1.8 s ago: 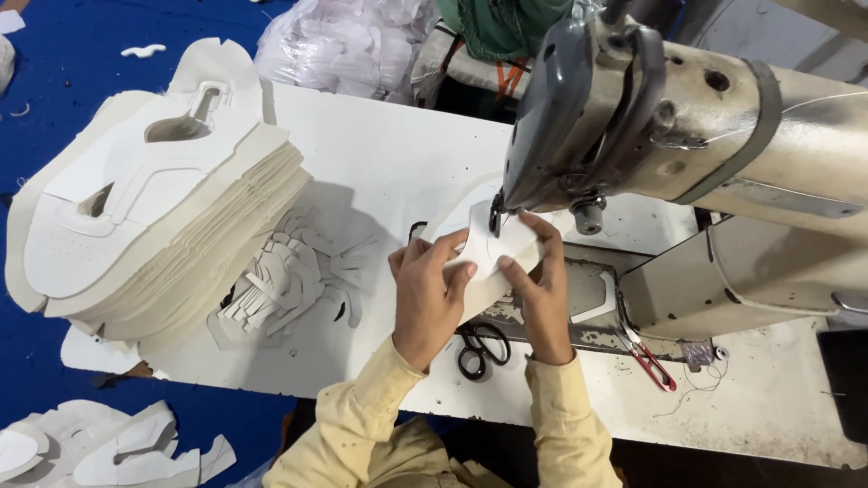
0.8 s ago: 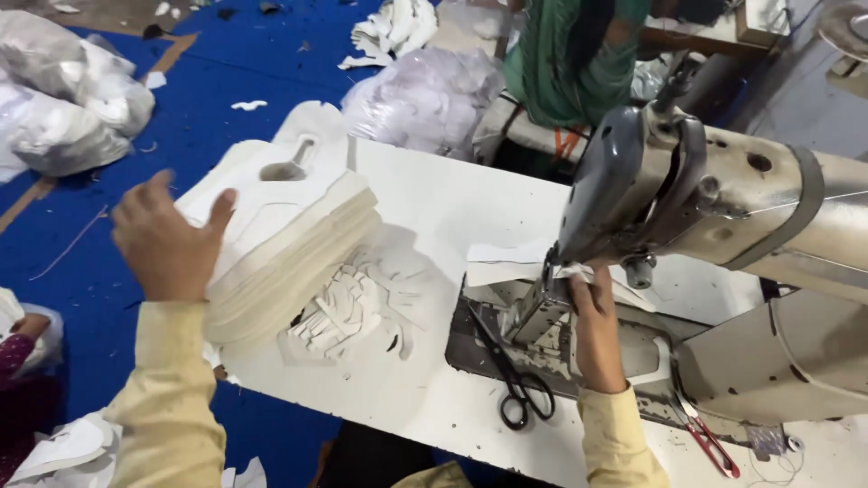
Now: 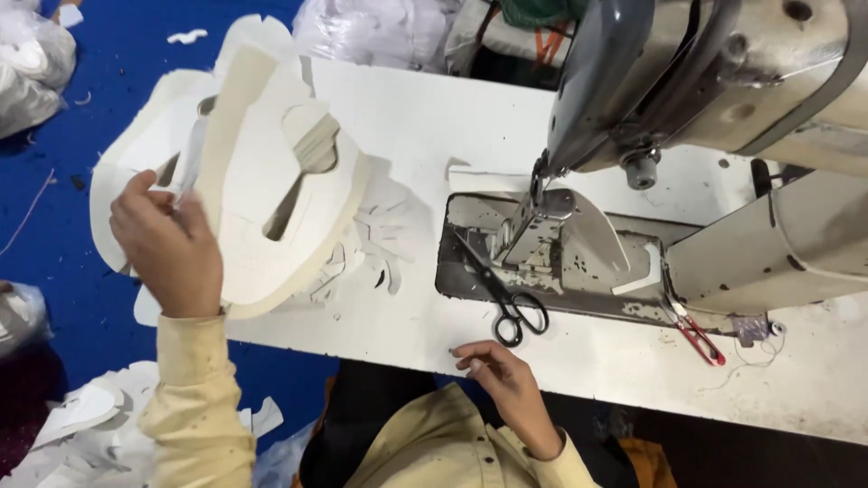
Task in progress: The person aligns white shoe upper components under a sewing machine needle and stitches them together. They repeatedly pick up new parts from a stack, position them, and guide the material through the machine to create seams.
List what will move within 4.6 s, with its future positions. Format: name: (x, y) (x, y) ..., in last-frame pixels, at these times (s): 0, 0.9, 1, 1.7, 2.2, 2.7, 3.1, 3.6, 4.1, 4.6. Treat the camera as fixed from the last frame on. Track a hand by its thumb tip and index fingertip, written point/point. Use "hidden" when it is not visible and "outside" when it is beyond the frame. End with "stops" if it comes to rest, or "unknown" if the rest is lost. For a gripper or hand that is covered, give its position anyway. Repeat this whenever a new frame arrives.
white shoe upper with cream lining: (278, 183) (381, 238) (388, 258) (518, 326) (516, 316) (514, 312) stops
small white angled strip: hidden hidden hidden hidden hidden (350, 263) (430, 312) (502, 303) (505, 301) (509, 307)
left hand: (192, 203)/(162, 185) (321, 291)/(300, 285) (348, 327)/(326, 309) (473, 335)/(472, 310) (400, 298)/(395, 280) (351, 284)/(344, 266) (443, 326)/(442, 322) (507, 326)/(502, 318) stops
right hand: (472, 361)/(459, 355) (484, 359)/(466, 353) (519, 354)/(496, 321) (609, 350)/(648, 328) (510, 355)/(520, 324) (513, 338)/(523, 322) (518, 337)/(521, 305) (519, 336)/(522, 303) (518, 339)/(520, 304) (504, 354)/(519, 304)

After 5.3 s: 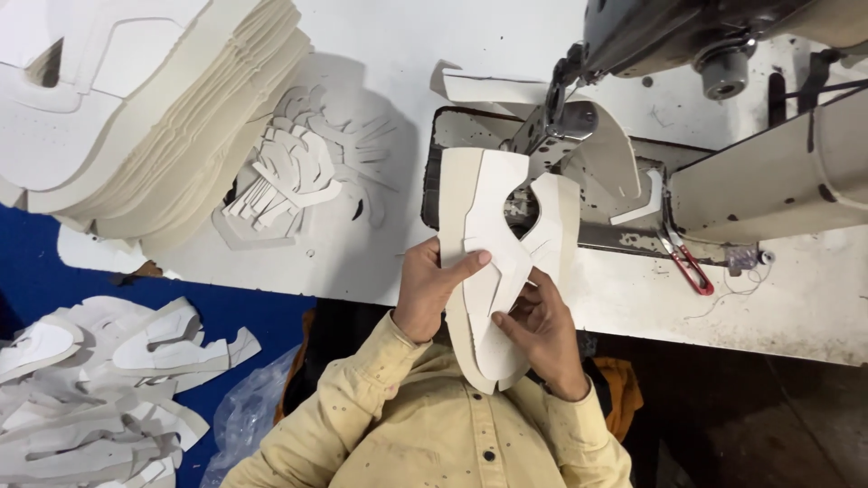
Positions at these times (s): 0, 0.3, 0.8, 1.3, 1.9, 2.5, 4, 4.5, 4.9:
white shoe upper with cream lining: (601, 136) (601, 136) (601, 136) (601, 136) (601, 136) (601, 136) (601, 136) (601, 136) (419, 73)
white shoe upper with cream lining: (505, 262) (503, 263) (527, 250) (527, 205) (525, 159) (515, 157) (573, 166) (555, 166) (555, 166)
small white angled strip: (510, 260) (508, 261) (542, 265) (544, 217) (530, 156) (550, 151) (551, 131) stops
black scissors: hidden hidden (503, 272) (503, 272) (503, 272) (503, 272) (503, 272) (503, 272) (520, 308)
left hand: (484, 256)/(486, 247) (478, 256)/(482, 250) (513, 243)/(512, 220) (548, 185)/(539, 137) (544, 130)/(558, 94) (550, 136)/(535, 79) (557, 155)/(538, 120) (454, 72)/(417, 41) (447, 82)/(440, 37)
right hand: (495, 316)/(515, 264) (492, 316)/(512, 267) (527, 310)/(540, 271) (540, 226)/(522, 228) (531, 165)/(512, 181) (551, 153)/(532, 166) (642, 229)/(617, 204) (512, 279)/(515, 254) (515, 282)/(509, 290)

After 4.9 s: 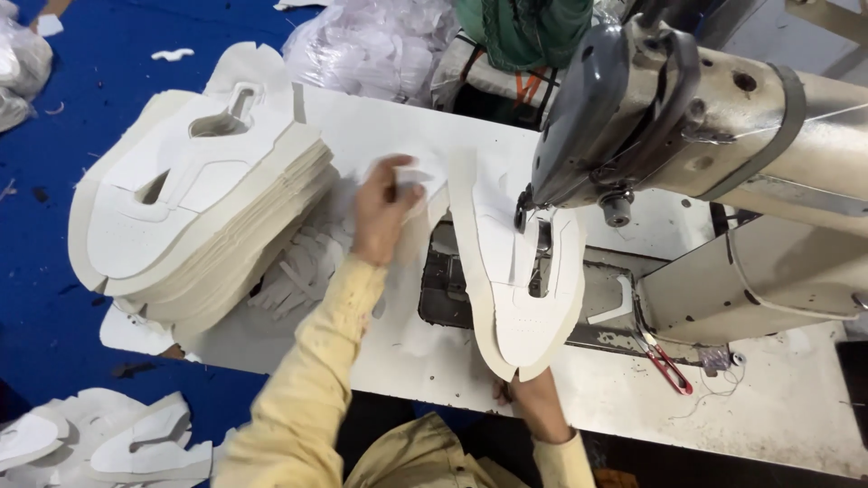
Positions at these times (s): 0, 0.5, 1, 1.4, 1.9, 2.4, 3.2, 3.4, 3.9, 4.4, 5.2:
white shoe upper with cream lining: (415, 197) (365, 164) (387, 84) hidden hidden hidden hidden hidden hidden hidden hidden
white shoe upper with cream lining: (519, 258) (519, 258) (519, 258) (524, 267) (534, 267) (530, 261) (535, 252) (534, 249) (539, 238) (538, 226) (481, 246)
small white angled strip: (510, 236) (510, 236) (510, 236) (515, 238) (515, 241) (516, 237) (516, 228) (516, 226) (519, 215) (515, 199) (466, 221)
black scissors: (502, 388) (455, 308) (476, 325) (503, 315) stops
left hand: (435, 203)/(431, 172) (402, 218)/(388, 231) (415, 146)/(403, 94) (523, 241)/(476, 185) (511, 239)/(490, 202) (511, 251)/(496, 212) (513, 253)/(499, 222) (508, 252)/(496, 222) (511, 236)/(498, 196) (509, 222)/(500, 181) (514, 308)/(482, 252)
right hand: (497, 363)/(492, 371) (439, 334)/(452, 336) (478, 363)/(488, 351) (599, 312)/(602, 273) (559, 302)/(584, 262) (564, 296)/(591, 254) (562, 295)/(594, 253) (561, 294)/(594, 252) (558, 276)/(592, 235) (784, 325)/(820, 309) (785, 304)/(835, 285)

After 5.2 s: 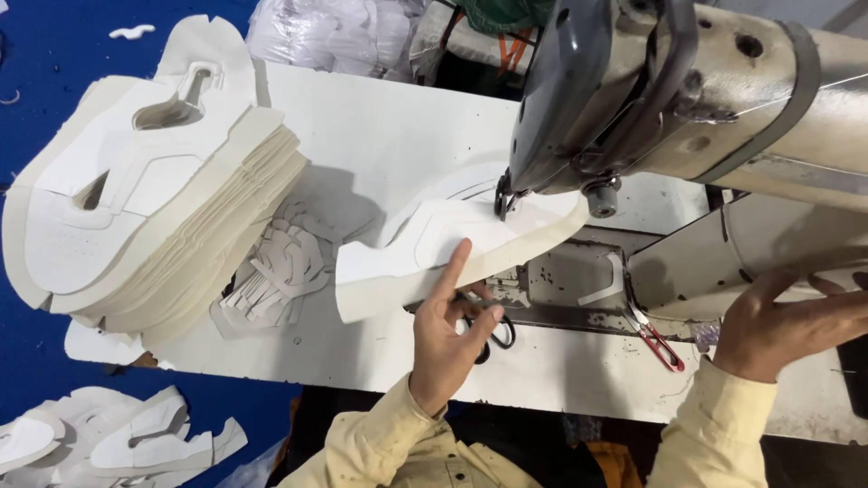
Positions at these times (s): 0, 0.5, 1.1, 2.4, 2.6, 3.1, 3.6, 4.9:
white shoe upper with cream lining: (458, 237) (472, 233) (469, 229) (476, 236) (480, 228) (495, 220) (493, 236) (515, 215)
small white angled strip: (441, 210) (449, 227) (441, 225) (484, 263) (485, 250) (488, 222) (482, 210) hidden
left hand: (497, 305)/(461, 243) (469, 349)/(478, 316) (427, 231)/(420, 209) (483, 275)/(479, 245) (489, 258)/(484, 229) (491, 224)/(488, 203) (481, 264)/(469, 230) (373, 209)/(365, 183)
right hand: (794, 288)/(854, 270) (760, 310)/(817, 273) (738, 309)/(795, 274) (529, 286)/(520, 291) (533, 271)/(523, 277) (532, 246)/(518, 251) (508, 256)/(513, 256) (548, 219)/(545, 200)

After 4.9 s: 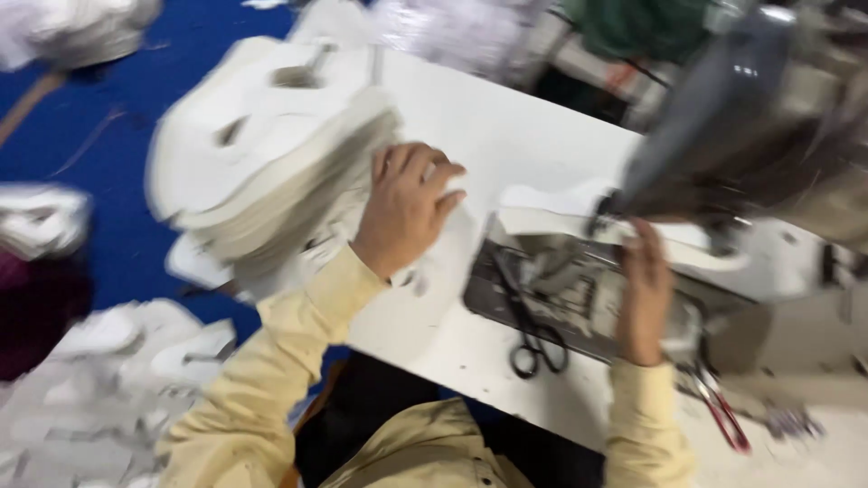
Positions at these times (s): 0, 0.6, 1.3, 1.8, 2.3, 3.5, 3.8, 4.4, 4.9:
white shoe upper with cream lining: (597, 233) (630, 254) stops
white shoe upper with cream lining: (264, 115) (234, 121) (546, 361) (541, 344) (542, 323) (539, 326) stops
small white angled strip: hidden hidden hidden hidden (455, 297) (522, 333) (525, 324) stops
left hand: (462, 199)/(460, 172) (221, 132)/(155, 112) (508, 382)/(514, 357) (354, 259)/(356, 255) (454, 327)/(451, 320) (524, 352)/(517, 346) (529, 343)/(522, 337) stops
right hand: (635, 244)/(633, 224) (600, 367)/(650, 347) (557, 407)/(594, 377) (528, 382)/(538, 369) (538, 357)/(546, 333) (538, 356)/(546, 330) (538, 356)/(546, 326) (528, 363)/(545, 328) (518, 371)/(542, 328)

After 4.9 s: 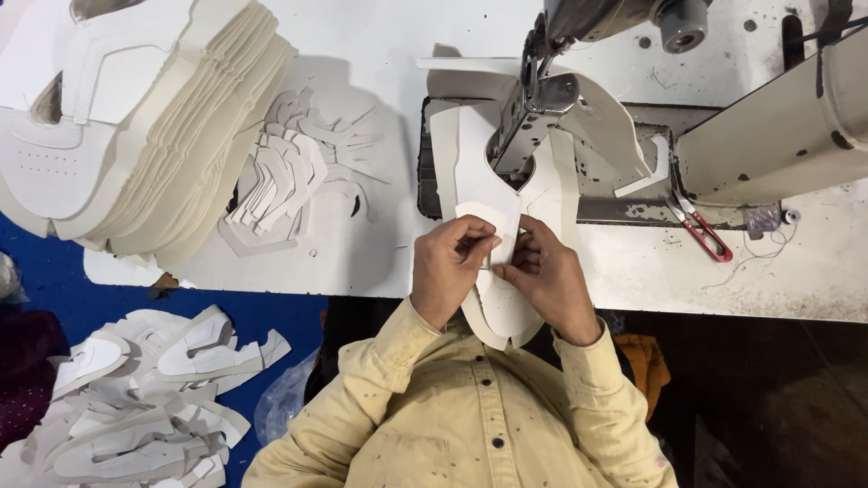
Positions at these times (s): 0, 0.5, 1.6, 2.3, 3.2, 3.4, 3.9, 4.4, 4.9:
white shoe upper with cream lining: (505, 220) (501, 233) (508, 219) (495, 184) (476, 158) (474, 171) (490, 164) (514, 153) (571, 152)
small white angled strip: (498, 221) (503, 224) (512, 239) (507, 195) (493, 136) (507, 137) (519, 114) (522, 100) (525, 111)
left hand: (496, 238)/(488, 231) (450, 233)/(428, 222) (480, 227)/(480, 219) (517, 162)/(513, 121) (508, 104)/(510, 58) (518, 122)/(492, 75) (517, 100)/(495, 67) (511, 90)/(491, 57) (499, 140)/(485, 107)
right hand: (495, 270)/(510, 220) (500, 284)/(518, 235) (496, 293)/(516, 258) (509, 203)/(492, 213) (510, 138)/(491, 149) (524, 144)/(509, 157) (541, 112)/(519, 151) (562, 250)/(575, 207) (698, 221)/(716, 163)

